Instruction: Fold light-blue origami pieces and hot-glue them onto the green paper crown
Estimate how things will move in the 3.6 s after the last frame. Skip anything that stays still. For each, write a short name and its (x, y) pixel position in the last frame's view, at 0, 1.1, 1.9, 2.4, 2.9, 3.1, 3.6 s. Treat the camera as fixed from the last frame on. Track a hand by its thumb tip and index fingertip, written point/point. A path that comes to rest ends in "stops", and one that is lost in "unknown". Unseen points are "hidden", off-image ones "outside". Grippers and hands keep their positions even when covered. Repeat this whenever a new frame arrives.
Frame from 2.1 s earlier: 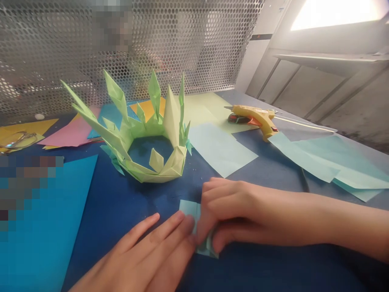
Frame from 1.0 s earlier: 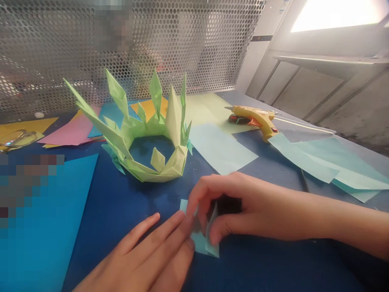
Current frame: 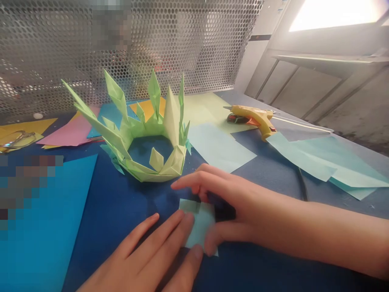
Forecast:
left hand: (173, 275)/(197, 248) (177, 277)/(207, 245) (178, 273)/(211, 246) unknown
right hand: (199, 249)/(169, 191) (199, 197)/(206, 208) (203, 194)/(209, 203) (197, 236)/(199, 201) (210, 261)/(183, 192) (205, 247)/(186, 195) (205, 198)/(191, 205)

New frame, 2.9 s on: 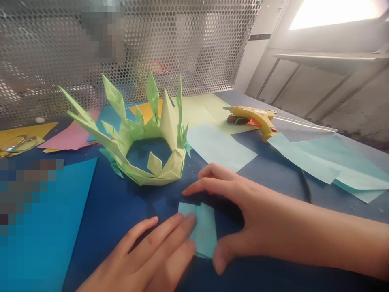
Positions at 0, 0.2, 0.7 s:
left hand: (168, 267)/(190, 242) (166, 265)/(189, 244) (174, 284)/(191, 245)
right hand: (209, 269)/(182, 196) (204, 255)/(184, 199) (203, 203)/(190, 210)

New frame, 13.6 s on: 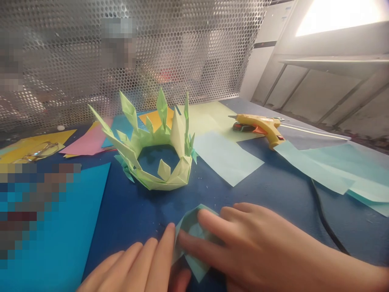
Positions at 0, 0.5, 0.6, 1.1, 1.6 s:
small folded light-blue origami paper: (197, 241) (197, 244) (197, 242) (192, 253) (193, 249)
right hand: (212, 264)/(182, 240) (211, 243)/(198, 226) (211, 247)/(201, 233) (203, 239)/(205, 251) (194, 231)/(198, 237)

